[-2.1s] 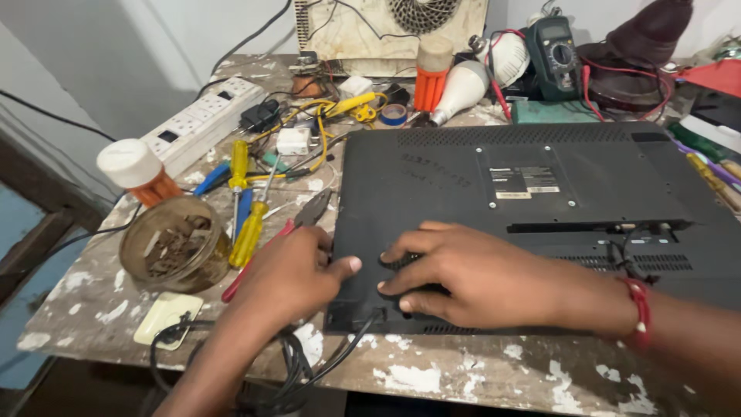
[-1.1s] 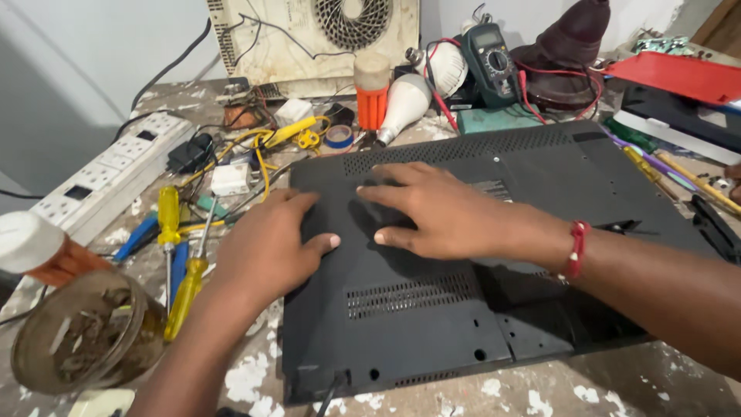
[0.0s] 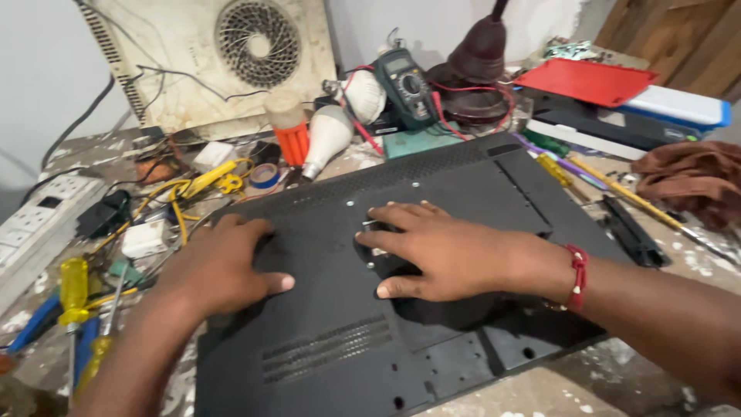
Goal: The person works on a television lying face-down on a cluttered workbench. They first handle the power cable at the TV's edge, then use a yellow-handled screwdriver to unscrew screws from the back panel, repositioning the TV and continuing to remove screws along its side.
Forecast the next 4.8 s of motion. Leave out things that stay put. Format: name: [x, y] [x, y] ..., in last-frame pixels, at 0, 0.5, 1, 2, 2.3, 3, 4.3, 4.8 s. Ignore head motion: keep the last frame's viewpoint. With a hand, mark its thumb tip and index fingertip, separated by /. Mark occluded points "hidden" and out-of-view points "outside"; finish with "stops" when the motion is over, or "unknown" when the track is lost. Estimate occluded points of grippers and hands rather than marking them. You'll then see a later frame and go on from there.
left hand: [288, 288]/[267, 227] [409, 227]/[384, 178] [429, 228]/[414, 179] [455, 167]/[431, 164] [457, 166]/[430, 161] [444, 160]/[421, 166] stops
right hand: [383, 296]/[360, 237] [512, 176]/[502, 148] [533, 217]/[517, 202] [513, 161]/[504, 136] [505, 156]/[503, 136] [499, 140]/[518, 150] [482, 137]/[494, 128] [477, 126]/[484, 119]

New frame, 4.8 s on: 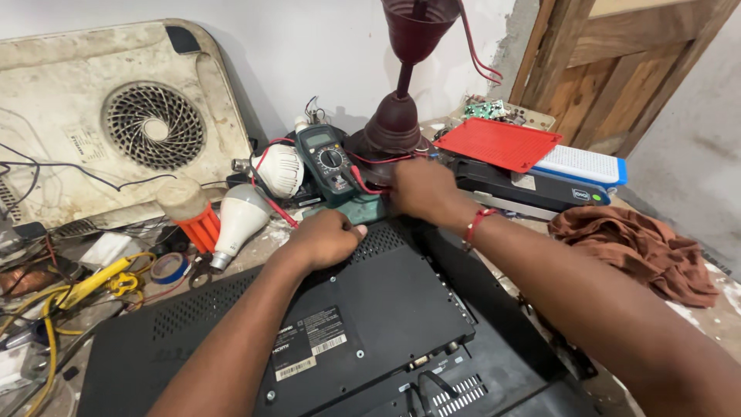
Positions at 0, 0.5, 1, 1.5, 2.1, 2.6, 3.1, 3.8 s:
rust-orange cloth: [637, 249] [637, 249] [637, 249] [637, 249] [637, 249] [637, 249] [637, 249] [609, 256]
left hand: [365, 231]/[349, 237] [349, 230]/[341, 232] [346, 232]/[335, 231] [352, 240]/[337, 241] [353, 237]/[335, 239] [351, 236]/[335, 241] [354, 236]/[338, 240] [384, 239]/[375, 231]
right hand: [396, 195]/[403, 187] [413, 201]/[424, 194] [419, 205]/[440, 209] [418, 210]/[433, 204] [419, 208]/[441, 221] [412, 208]/[423, 217] [416, 207]/[428, 209] [566, 194]/[582, 185]

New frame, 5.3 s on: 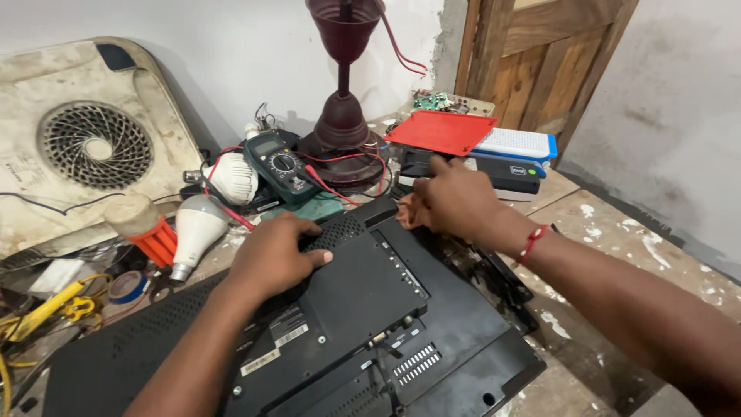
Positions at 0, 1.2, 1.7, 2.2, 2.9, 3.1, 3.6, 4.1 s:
rust-orange cloth: [415, 212] [294, 285] [253, 309] [147, 391] [80, 333] outside outside [304, 260]
left hand: [327, 260]/[315, 233] [157, 318]/[167, 303] [130, 341]/[145, 320] [86, 395]/[107, 363] outside outside [1, 408]/[17, 375] [212, 359]/[220, 328]
right hand: [413, 222]/[417, 201] [340, 328]/[316, 343] [243, 383]/[203, 380] [187, 394]/[153, 356] [96, 320]/[102, 301] outside/[37, 408] outside [344, 273]/[327, 230]

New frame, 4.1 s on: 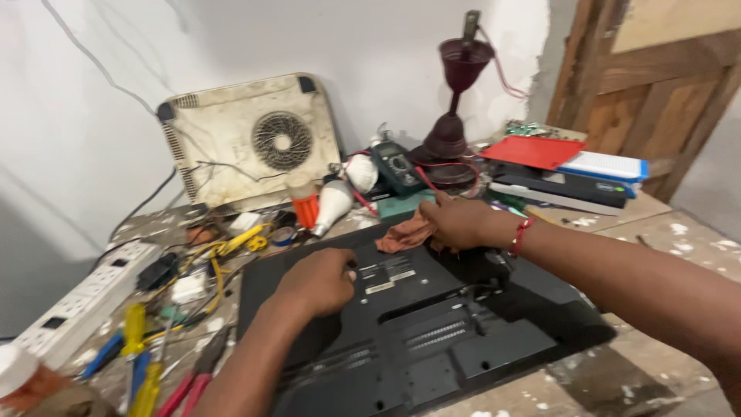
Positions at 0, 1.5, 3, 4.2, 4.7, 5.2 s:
rust-orange cloth: [410, 233] [453, 270] outside stops
small screw: hidden hidden hidden hidden [584, 251] [579, 268]
left hand: [348, 279]/[352, 265] [361, 273]/[351, 260] [491, 235]/[495, 220] [549, 218]/[546, 205] [587, 249]/[587, 240] [577, 273]/[576, 272]
right hand: [438, 250]/[427, 216] [471, 279]/[436, 272] [632, 240]/[622, 231] [625, 229]/[620, 217] [597, 252]/[584, 238] [589, 277]/[585, 267]

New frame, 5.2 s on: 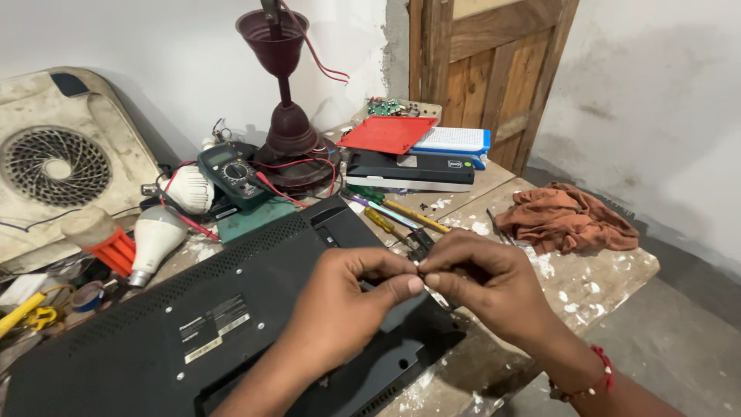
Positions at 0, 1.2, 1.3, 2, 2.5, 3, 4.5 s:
small screw: [420, 275] [453, 331] [454, 330] hidden hidden hidden hidden
left hand: [416, 285]/[417, 280] [433, 317]/[425, 300] [433, 317]/[426, 303] [429, 320]/[421, 301] [441, 334]/[429, 323] [445, 328]/[434, 316] [430, 344]/[444, 337]
right hand: [431, 282]/[428, 270] [465, 328]/[458, 325] [463, 331]/[456, 327] [463, 336]/[453, 329] [465, 337]/[453, 329] [466, 337]/[458, 328] [477, 330]/[467, 324]

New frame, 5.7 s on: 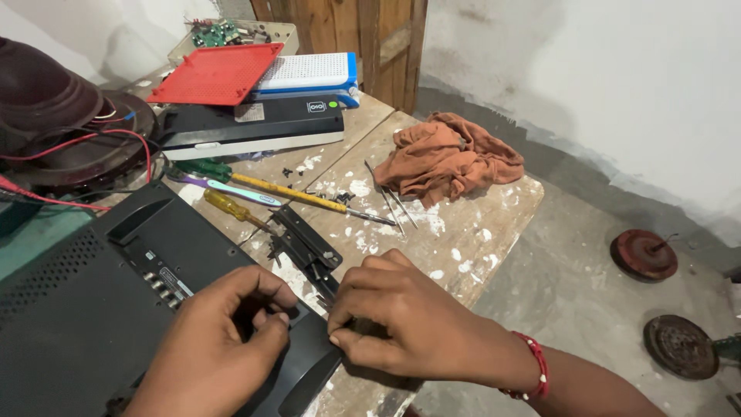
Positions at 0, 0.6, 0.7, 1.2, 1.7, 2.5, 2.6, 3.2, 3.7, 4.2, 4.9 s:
left hand: [283, 329]/[289, 307] [299, 323]/[298, 306] [317, 324]/[313, 309] [334, 340]/[327, 332] [336, 342]/[330, 335] [340, 339]/[338, 326] [338, 338]/[338, 326] [337, 345]/[336, 332] [341, 342]/[338, 336] [320, 310]/[330, 296] [222, 246]/[218, 231]
right hand: [343, 349]/[340, 333] [350, 341]/[343, 333] [355, 338]/[340, 330] [385, 273]/[377, 268] [386, 276]/[379, 269] [383, 272]/[378, 257] [385, 272]/[379, 258] [387, 273]/[378, 261] [385, 273]/[377, 258] [383, 272]/[377, 257] [271, 221]/[255, 204]

